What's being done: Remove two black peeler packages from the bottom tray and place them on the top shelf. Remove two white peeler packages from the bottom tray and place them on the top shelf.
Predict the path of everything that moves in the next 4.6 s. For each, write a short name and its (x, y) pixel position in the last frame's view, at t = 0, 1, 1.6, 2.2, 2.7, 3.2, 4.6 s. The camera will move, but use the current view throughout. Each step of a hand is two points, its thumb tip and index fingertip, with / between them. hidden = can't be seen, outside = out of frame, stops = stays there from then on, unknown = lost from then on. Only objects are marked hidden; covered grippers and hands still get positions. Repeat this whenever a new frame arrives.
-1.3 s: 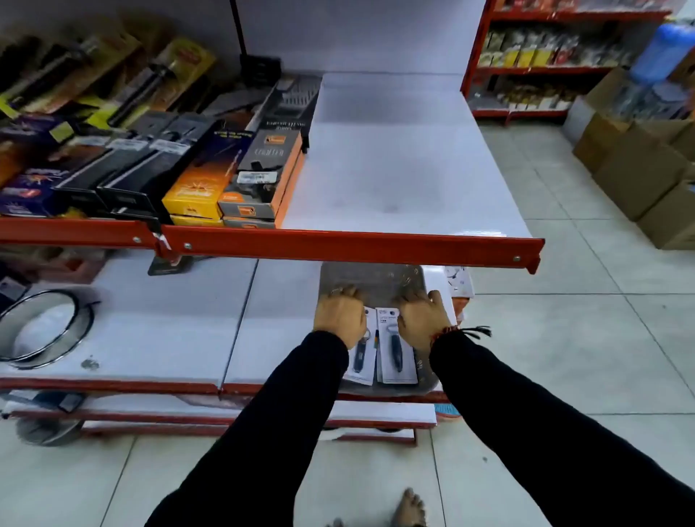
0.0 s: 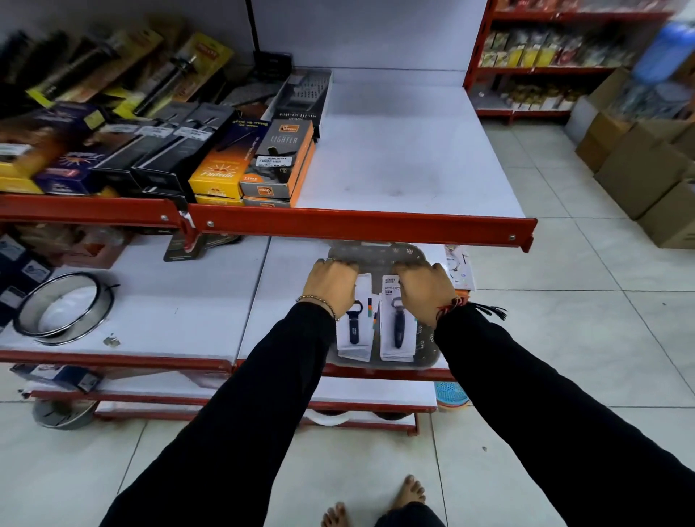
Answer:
black peeler package: (354, 319) (341, 123) (334, 184) stops
black peeler package: (399, 319) (411, 131) (386, 186) stops
white peeler package: hidden (360, 326) (360, 326) (360, 326) (360, 326) (365, 333) (375, 319)
white peeler package: hidden (397, 327) (397, 327) (397, 327) (397, 327) (395, 327) (449, 329)
left hand: (340, 281)/(349, 273) (327, 63)/(336, 30) (328, 132)/(333, 131) (345, 121)/(342, 119) (355, 282)/(353, 271) (363, 305)/(365, 291) (367, 270)/(379, 254)
right hand: (416, 288)/(398, 268) (431, 82)/(424, 47) (394, 140)/(380, 144) (387, 133)/(392, 143) (403, 281)/(405, 288) (404, 301)/(397, 288) (461, 270)/(449, 259)

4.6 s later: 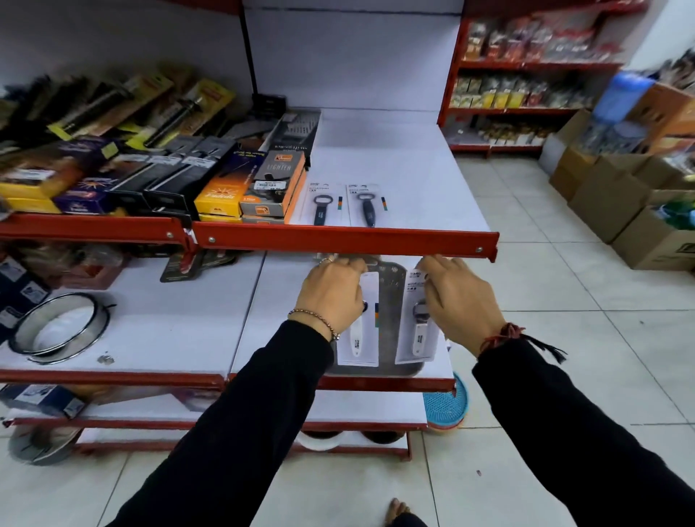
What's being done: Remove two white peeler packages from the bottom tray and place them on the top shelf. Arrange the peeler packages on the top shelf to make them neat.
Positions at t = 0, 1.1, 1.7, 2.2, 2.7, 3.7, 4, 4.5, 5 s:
white peeler package: (359, 322) (415, 194) (408, 210) stops
white peeler package: (419, 319) (479, 156) (463, 173) (463, 173) (463, 173) (463, 173) (463, 173) (463, 173) (484, 167)
left hand: (352, 278)/(362, 265) (406, 174)/(405, 164) (381, 168)/(388, 163) (324, 224)/(324, 192) (333, 224)/(329, 193) (334, 220)/(334, 184) (327, 229)/(330, 196) (409, 210)/(399, 176) (409, 226)/(406, 194)
right hand: (434, 276)/(424, 268) (456, 159)/(446, 160) (438, 165)/(424, 165) (372, 221)/(361, 188) (362, 222)/(355, 190) (376, 211)/(370, 178) (368, 222)/(361, 191) (438, 204)/(430, 167) (441, 223)/(430, 194)

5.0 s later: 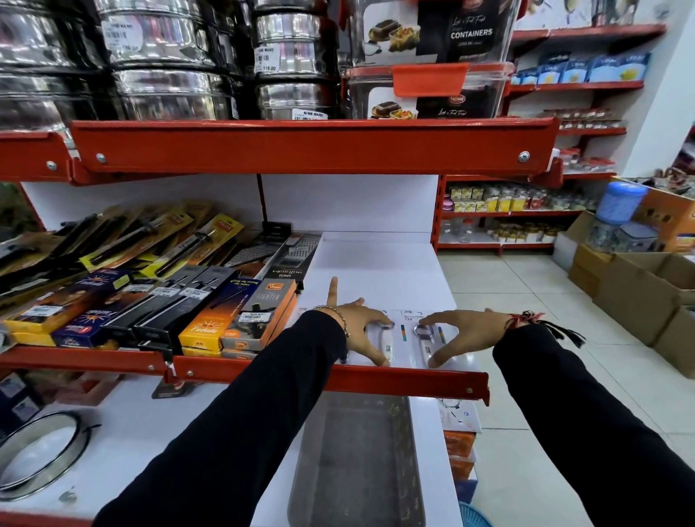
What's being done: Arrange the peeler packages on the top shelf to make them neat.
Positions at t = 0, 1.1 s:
white peeler package: (429, 342) (416, 351)
left hand: (391, 361)/(392, 322) (385, 348)/(379, 305)
right hand: (424, 360)/(418, 321) (411, 329)/(414, 302)

